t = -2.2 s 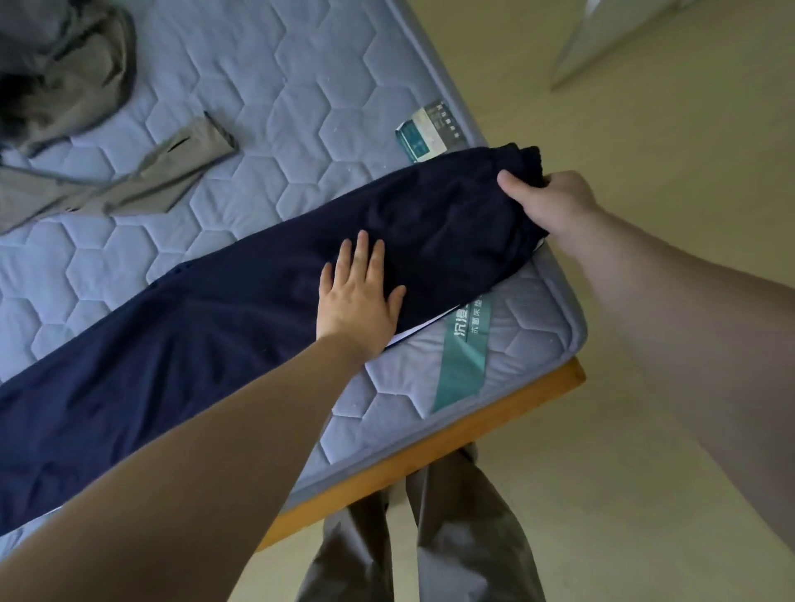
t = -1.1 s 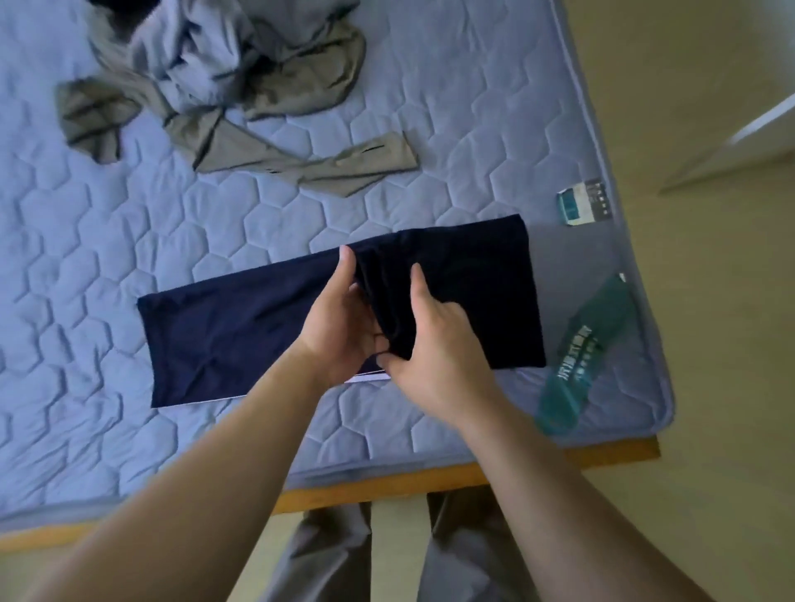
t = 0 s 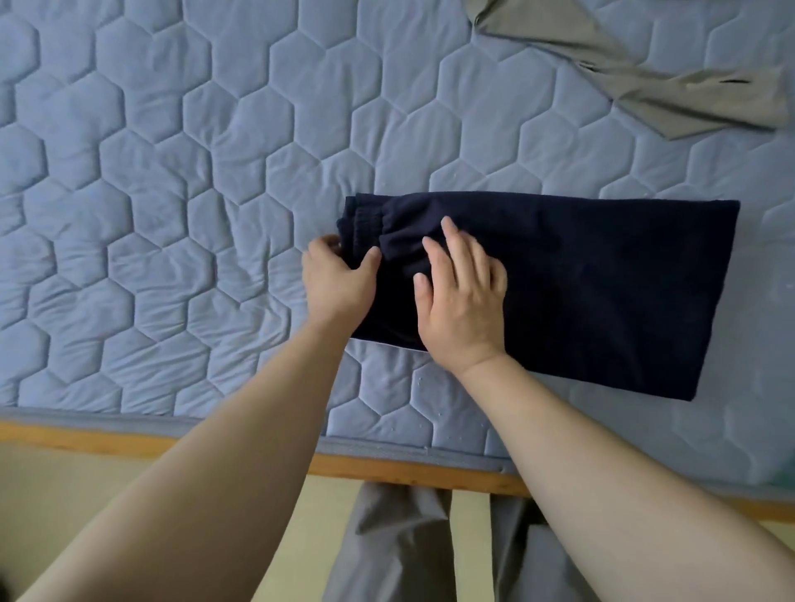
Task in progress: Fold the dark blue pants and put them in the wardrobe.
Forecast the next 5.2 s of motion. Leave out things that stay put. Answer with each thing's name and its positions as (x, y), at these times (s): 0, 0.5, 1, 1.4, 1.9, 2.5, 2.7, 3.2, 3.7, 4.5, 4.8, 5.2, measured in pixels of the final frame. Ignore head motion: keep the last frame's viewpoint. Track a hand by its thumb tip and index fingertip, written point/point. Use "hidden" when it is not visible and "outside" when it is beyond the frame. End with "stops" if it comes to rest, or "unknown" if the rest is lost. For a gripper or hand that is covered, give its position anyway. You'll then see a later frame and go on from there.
dark blue pants: (534, 285) (549, 284) (549, 284) (549, 284) (587, 291) (594, 299) (586, 302) (570, 277) (746, 320) (548, 283) (540, 281) (571, 294)
left hand: (377, 246)/(345, 243) (392, 260)/(405, 225) (419, 266)/(404, 212) (625, 245)/(629, 202) (736, 218)/(694, 200) (760, 199)/(717, 176) (782, 180)/(721, 165) (608, 281)/(593, 235) (725, 308)/(697, 248) (526, 251)/(518, 251) (516, 248)/(475, 257) (568, 309)/(531, 288)
right hand: (424, 274)/(434, 243) (444, 264)/(463, 220) (642, 302)/(677, 269) (697, 297)/(724, 289) (694, 327)/(675, 347) (686, 331)/(658, 359) (687, 330)/(662, 361) (722, 278)/(695, 295) outside (496, 331)/(523, 274) (501, 361)/(501, 336) (558, 397)/(555, 373)

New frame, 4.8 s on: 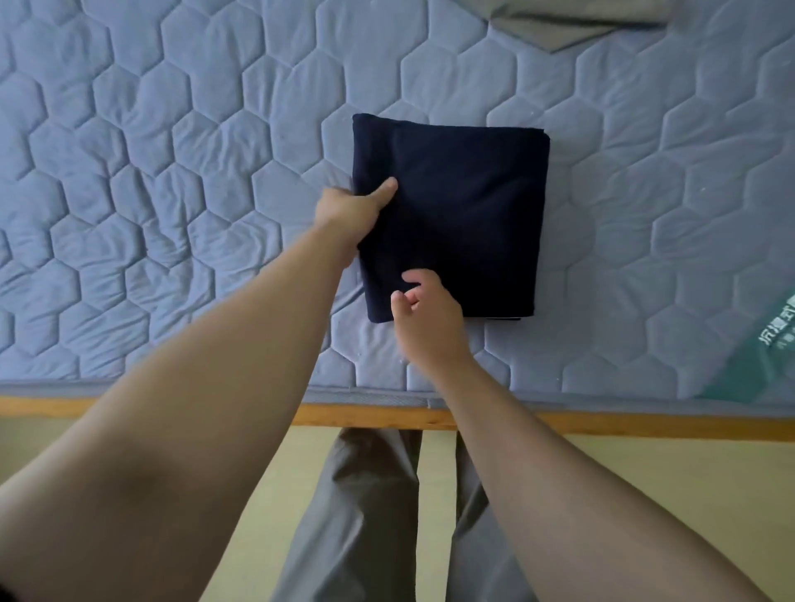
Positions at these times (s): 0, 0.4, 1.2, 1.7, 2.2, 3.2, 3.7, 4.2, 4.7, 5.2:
left hand: (400, 179)/(372, 197) (432, 225)/(408, 214) unknown
right hand: (401, 292)/(406, 272) (441, 314)/(441, 294) unknown

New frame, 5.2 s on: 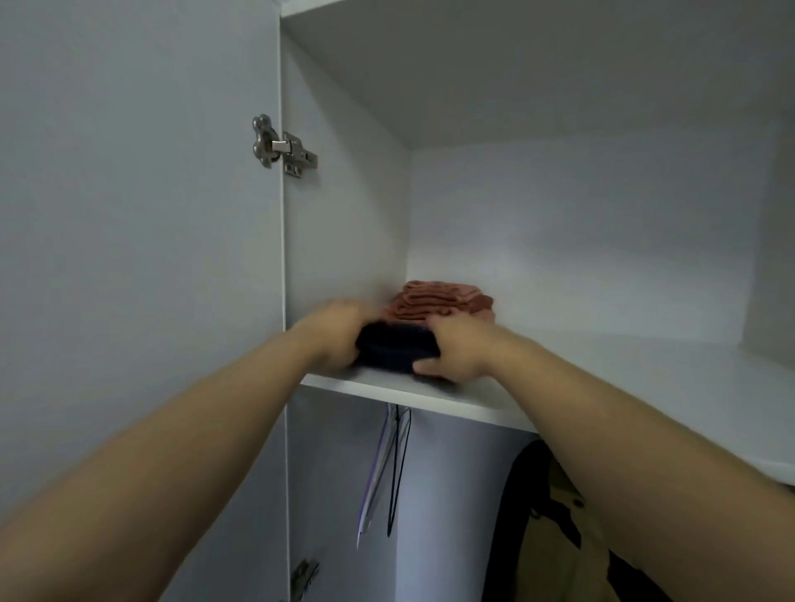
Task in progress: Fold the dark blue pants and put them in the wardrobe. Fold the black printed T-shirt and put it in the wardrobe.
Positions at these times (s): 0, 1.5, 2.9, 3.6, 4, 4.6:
dark blue pants: (395, 346) (364, 401) hidden hidden hidden hidden
left hand: (359, 351)/(385, 326) outside unknown
right hand: (411, 364)/(425, 335) (238, 576)/outside unknown

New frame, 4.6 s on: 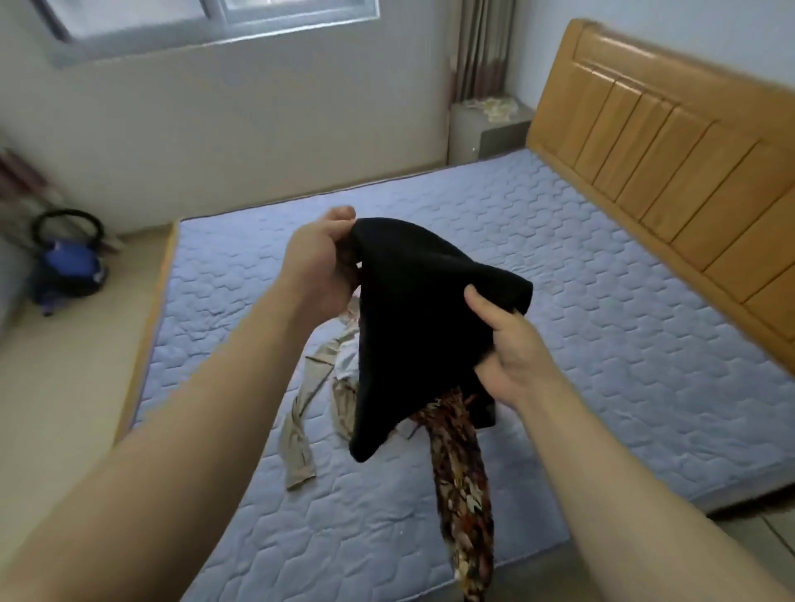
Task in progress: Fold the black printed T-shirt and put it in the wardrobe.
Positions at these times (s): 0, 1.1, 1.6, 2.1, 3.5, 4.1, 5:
black shirt with colorful bear print: (422, 335) (278, 411) (221, 412) (201, 443) (220, 335) (219, 398) (219, 466)
left hand: (360, 239)/(348, 232) (189, 391)/(198, 322) (108, 286)/(126, 279) (108, 376)/(114, 315) outside outside outside
right hand: (461, 288)/(454, 280) (187, 299)/(150, 259) (157, 314)/(167, 252) (97, 301)/(94, 292) (224, 204)/(215, 145) (234, 277)/(216, 283) (213, 351)/(221, 335)

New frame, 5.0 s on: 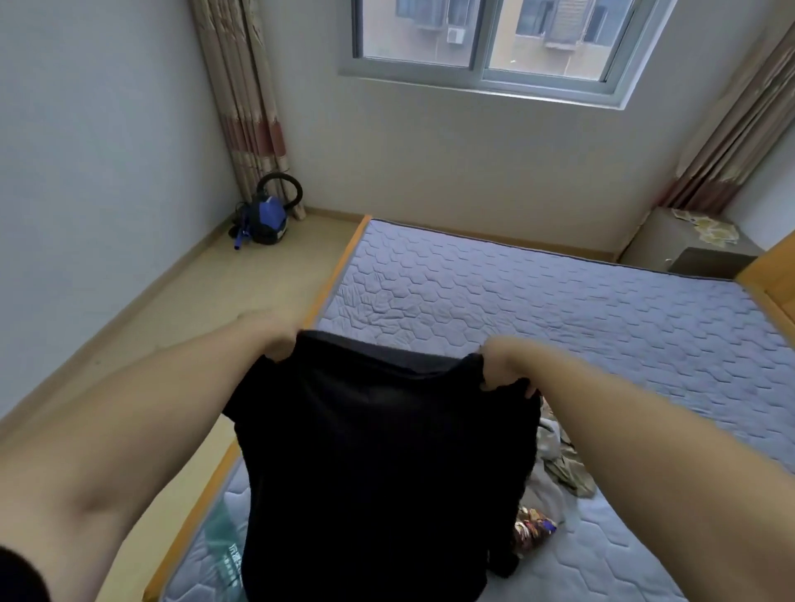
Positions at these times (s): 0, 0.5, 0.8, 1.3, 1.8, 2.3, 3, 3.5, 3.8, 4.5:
black shirt with colorful bear print: (379, 472) (393, 244) (351, 332) (354, 440) (345, 461) (339, 468) (349, 464) stops
left hand: (275, 359)/(281, 352) (246, 146)/(245, 130) (224, 335)/(239, 320) (206, 509)/(220, 508) (193, 552)/(205, 553) outside (140, 494)/(148, 497) (131, 422)/(140, 429) (184, 389)/(190, 396) (230, 376)/(236, 387)
right hand: (489, 388)/(493, 374) (497, 176)/(493, 163) (440, 338)/(432, 322) (405, 508)/(396, 499) (401, 566)/(395, 571) outside (270, 539)/(270, 548) (205, 531)/(204, 536) (199, 500)/(197, 507) (171, 498)/(165, 505)

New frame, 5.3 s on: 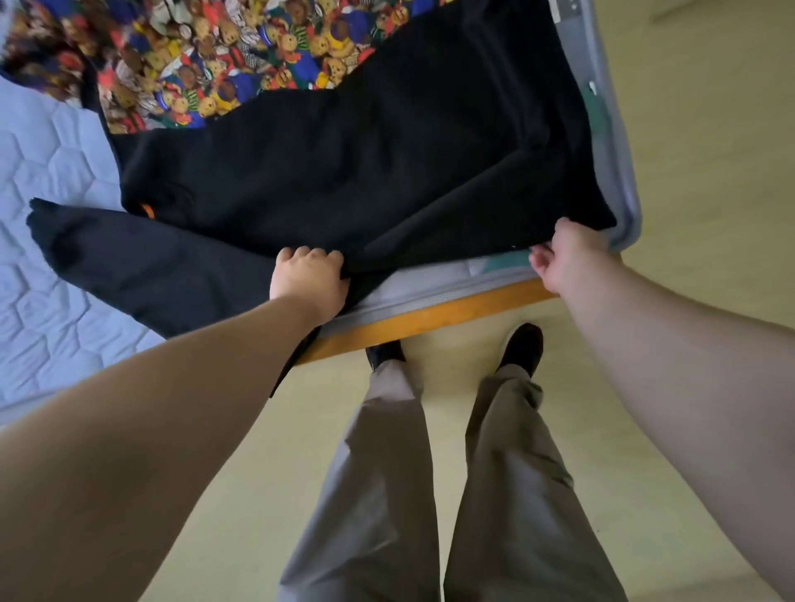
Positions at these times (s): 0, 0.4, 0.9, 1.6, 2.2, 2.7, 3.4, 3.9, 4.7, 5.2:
black shirt with colorful bear print: (348, 149) (369, 181) (334, 180) (278, 171) (325, 142) (314, 148) (331, 134) (329, 146) (297, 126) (280, 116)
left hand: (348, 273)/(334, 264) (389, 326)/(392, 309) (295, 297)/(276, 286) (133, 264)/(132, 256) (184, 226)/(205, 242) (274, 355)/(259, 344) (197, 157)/(178, 152) (141, 68)/(143, 78) outside outside
right hand: (553, 225)/(547, 232) (603, 222)/(610, 226) (425, 263)/(433, 262) (171, 238)/(200, 239) (278, 165)/(311, 139) (325, 270)/(360, 255) (261, 144)/(293, 138) (186, 28)/(208, 15) (182, 155)/(184, 90) (188, 131)/(195, 88)

